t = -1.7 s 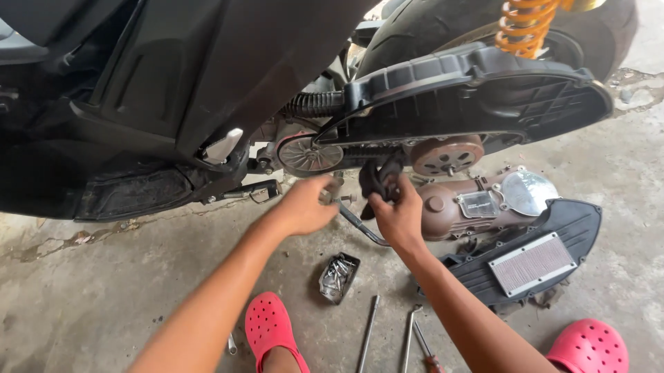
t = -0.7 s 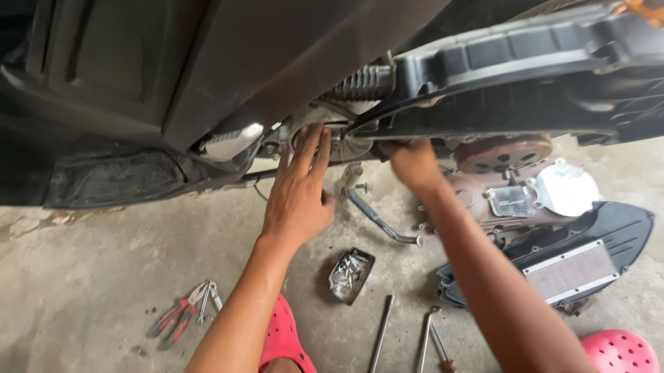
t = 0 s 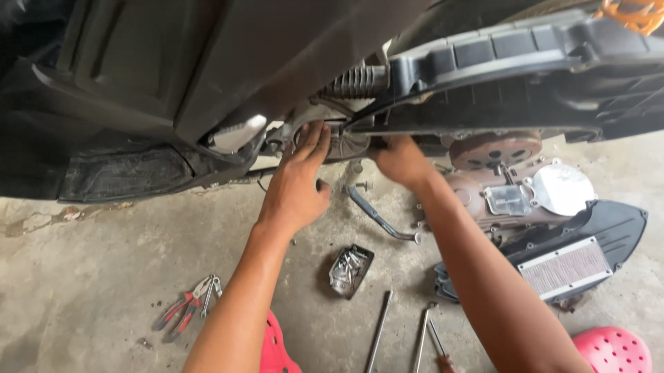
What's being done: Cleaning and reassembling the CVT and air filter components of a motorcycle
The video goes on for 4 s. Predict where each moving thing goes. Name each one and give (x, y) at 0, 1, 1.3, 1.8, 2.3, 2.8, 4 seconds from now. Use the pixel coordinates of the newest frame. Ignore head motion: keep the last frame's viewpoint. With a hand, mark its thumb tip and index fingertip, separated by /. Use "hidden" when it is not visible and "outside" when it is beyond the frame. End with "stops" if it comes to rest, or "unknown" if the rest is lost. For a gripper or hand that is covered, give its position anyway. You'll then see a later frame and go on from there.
dark cleaning rag: (378, 147) (375, 163) (347, 170) (323, 148) (316, 152) (302, 148) (303, 161)
left hand: (319, 188)/(329, 129) (327, 174)/(328, 129) (342, 158)/(331, 145) (341, 150)/(326, 144) (331, 152)/(325, 163) (324, 175)/(325, 188) (318, 181)/(308, 182)
right hand: (367, 157)/(365, 144) (368, 150)/(370, 156) (353, 164)/(345, 153) (395, 189)/(386, 156) (409, 178)/(405, 144) (393, 194)/(389, 152) (399, 196)/(392, 142)

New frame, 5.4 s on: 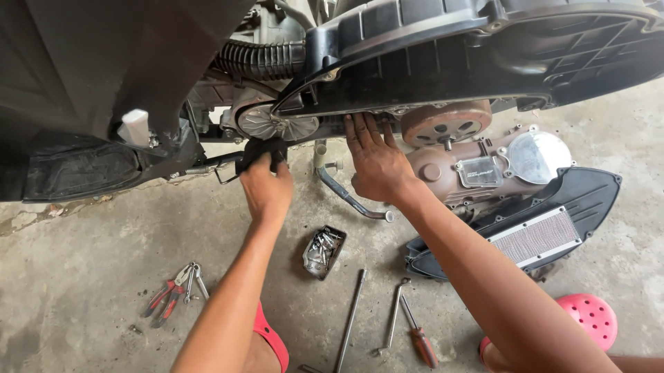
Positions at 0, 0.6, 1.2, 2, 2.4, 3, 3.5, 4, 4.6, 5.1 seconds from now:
dark cleaning rag: (260, 153) (288, 147) (302, 149) (303, 147) (310, 143) (309, 137) (304, 139) (310, 135) (301, 134) (298, 134)
left hand: (281, 163)/(278, 160) (296, 143)/(297, 141) (282, 144)/(287, 143) (286, 134)/(292, 135) (292, 137)/(295, 139) (277, 130)/(281, 131) (270, 131)/(274, 133) (272, 126)/(277, 129) (260, 118)/(262, 124) (260, 125)/(268, 125)

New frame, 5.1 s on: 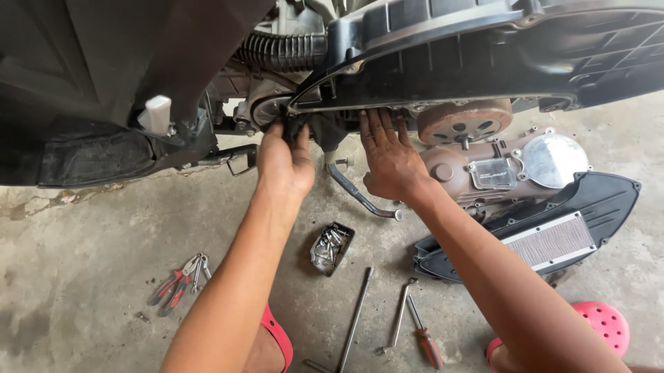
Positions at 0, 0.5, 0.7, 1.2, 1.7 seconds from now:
dark cleaning rag: (313, 128) (324, 154) (312, 145) (293, 131) (278, 138)
left hand: (275, 119)/(283, 119) (308, 133)/(308, 133) (271, 125)/(266, 107) (274, 129)/(267, 96) (260, 127)/(265, 108)
right hand: (372, 177)/(366, 113) (317, 151)/(319, 132) (314, 126)/(323, 116) (289, 126)/(294, 120) (281, 134)/(283, 124)

